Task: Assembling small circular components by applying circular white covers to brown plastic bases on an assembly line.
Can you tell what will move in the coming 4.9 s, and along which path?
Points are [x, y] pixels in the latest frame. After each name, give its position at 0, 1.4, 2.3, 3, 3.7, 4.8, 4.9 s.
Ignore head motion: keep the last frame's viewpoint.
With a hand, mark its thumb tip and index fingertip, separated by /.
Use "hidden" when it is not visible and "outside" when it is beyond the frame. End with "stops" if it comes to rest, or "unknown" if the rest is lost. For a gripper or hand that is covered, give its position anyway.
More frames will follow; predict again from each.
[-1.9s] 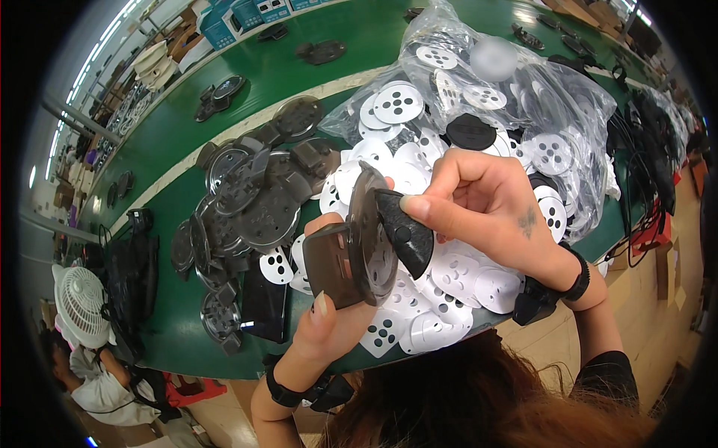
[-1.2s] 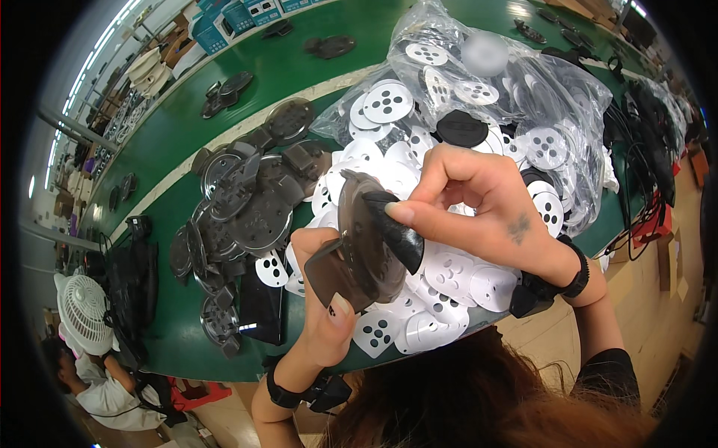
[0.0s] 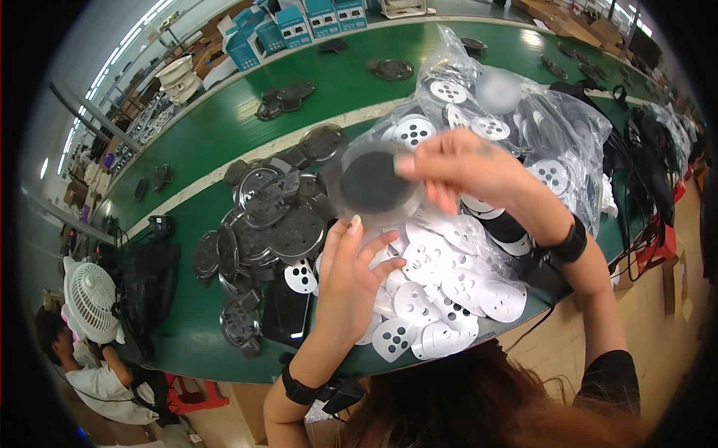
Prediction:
brown translucent plastic base: [270, 200] [325, 220] [418, 289] [417, 287] [416, 286] [416, 278] [408, 271]
black round adhesive pad: hidden [476, 147] [412, 225] [416, 227] [418, 228] [420, 223] [403, 221]
white round backing paper: hidden hidden [409, 227] [411, 230] [411, 231] [423, 212] [432, 189]
left hand: [355, 225]/[365, 213] [285, 208]/[261, 178] [400, 267]/[412, 248] [404, 266]/[413, 240] [405, 268]/[411, 241] [392, 263]/[400, 252] [376, 256]/[387, 237]
right hand: [405, 167]/[419, 190] [481, 159]/[483, 137] [442, 262]/[435, 247] [439, 272]/[434, 254] [440, 272]/[434, 254] [459, 229]/[459, 219] [472, 195]/[475, 186]

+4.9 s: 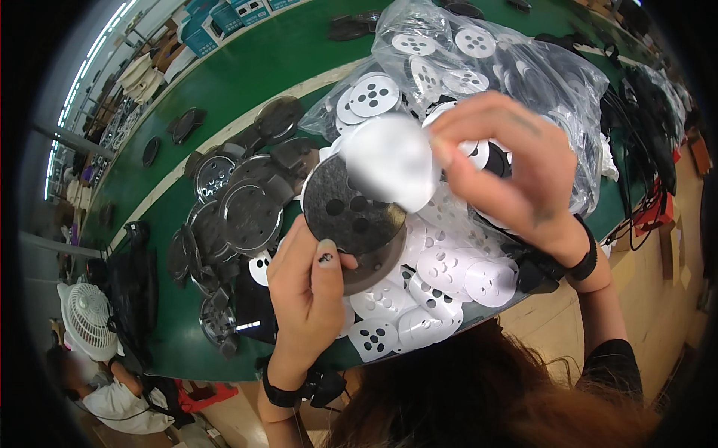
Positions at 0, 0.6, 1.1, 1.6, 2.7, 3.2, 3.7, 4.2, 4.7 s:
brown translucent plastic base: [374, 260] [351, 261] [402, 325] [407, 328] [362, 215] [356, 196] [369, 211] [369, 214] [377, 218]
black round adhesive pad: [352, 206] [317, 179] [377, 197] [389, 190] [427, 149] [432, 150] [425, 174] [408, 187] [404, 192]
left hand: [329, 247]/[345, 221] [263, 221]/[281, 243] [361, 236]/[385, 257] [362, 242]/[394, 265] [287, 220]/[295, 174] [318, 234]/[336, 191] [287, 224]/[336, 182] [307, 252]/[327, 189] [316, 267]/[343, 188]
right hand: [444, 164]/[448, 152] [417, 192]/[418, 142] [411, 259]/[366, 146] [407, 254]/[363, 136] [443, 147]/[406, 108] [443, 133]/[411, 116] [431, 153]/[409, 140] [420, 174]/[398, 156] [421, 186]/[397, 168]

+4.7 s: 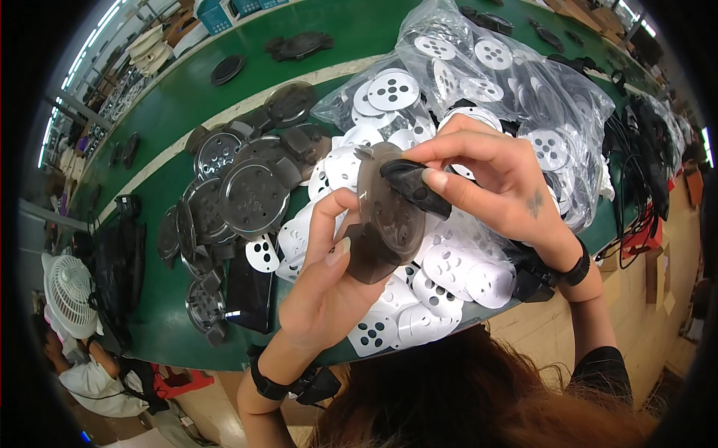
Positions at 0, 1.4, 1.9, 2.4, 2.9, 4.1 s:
brown translucent plastic base: [390, 208] [398, 219] [328, 32] stops
black round adhesive pad: [416, 187] [401, 224] [327, 31] stops
brown translucent plastic base: [254, 197] [254, 197] [254, 197] [265, 185] [263, 190] hidden
brown translucent plastic base: [130, 148] [130, 148] [130, 148] [130, 148] [130, 148] [182, 109]
left hand: [332, 250]/[361, 175] [394, 258]/[349, 196] [336, 218]/[298, 163] [289, 211]/[244, 159] [311, 193]/[229, 142] [329, 201]/[281, 157]
right hand: [439, 180]/[417, 161] [419, 232]/[415, 170] [389, 4]/[397, 34] [459, 162]/[449, 121] [462, 154]/[453, 99] [213, 110]/[176, 128]

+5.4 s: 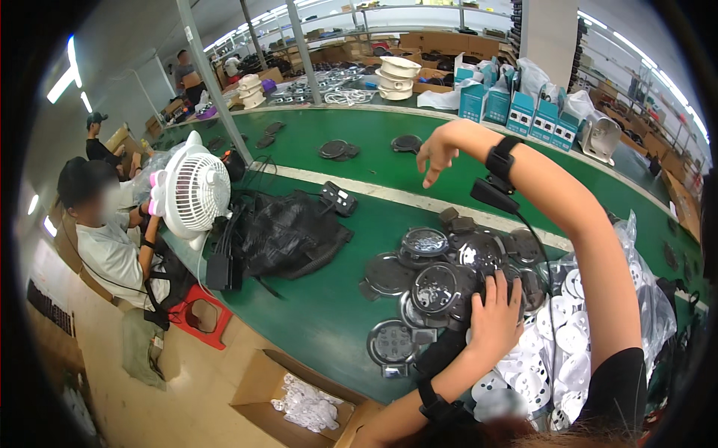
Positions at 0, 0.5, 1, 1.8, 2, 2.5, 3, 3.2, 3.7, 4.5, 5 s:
brown translucent plastic base: [335, 149] [335, 149] [361, 149] [414, 197] stops
left hand: [519, 321]/[516, 278] [515, 335]/[509, 305] [509, 348]/[512, 325] [518, 321]/[517, 277] [513, 322]/[511, 280] [516, 293]/[514, 257] [517, 289]/[514, 258] [521, 286]/[520, 255] [487, 271]/[484, 235] [477, 432]/[514, 385] [510, 407]/[553, 357]
right hand: [426, 191]/[426, 171] [376, 172]/[364, 151] [380, 167]/[378, 155] [474, 272]/[462, 231] [539, 305]/[533, 263] [580, 391]/[583, 370] outside [493, 444]/[493, 429] outside/[491, 439] [573, 429]/[584, 416] [544, 413]/[547, 396]

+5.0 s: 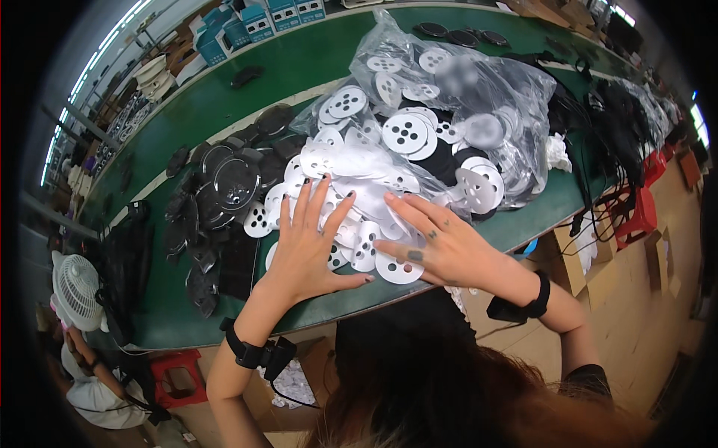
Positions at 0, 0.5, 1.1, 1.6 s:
bunch of white backing papers: [357, 207] [342, 191] [341, 189] [319, 162]
left hand: [361, 276]/[349, 195] [360, 235]/[336, 173] [336, 220]/[339, 200] [292, 165]/[301, 142]
right hand: [413, 261]/[381, 241] [369, 220]/[342, 181] [358, 219]/[341, 196] [316, 147]/[305, 130]

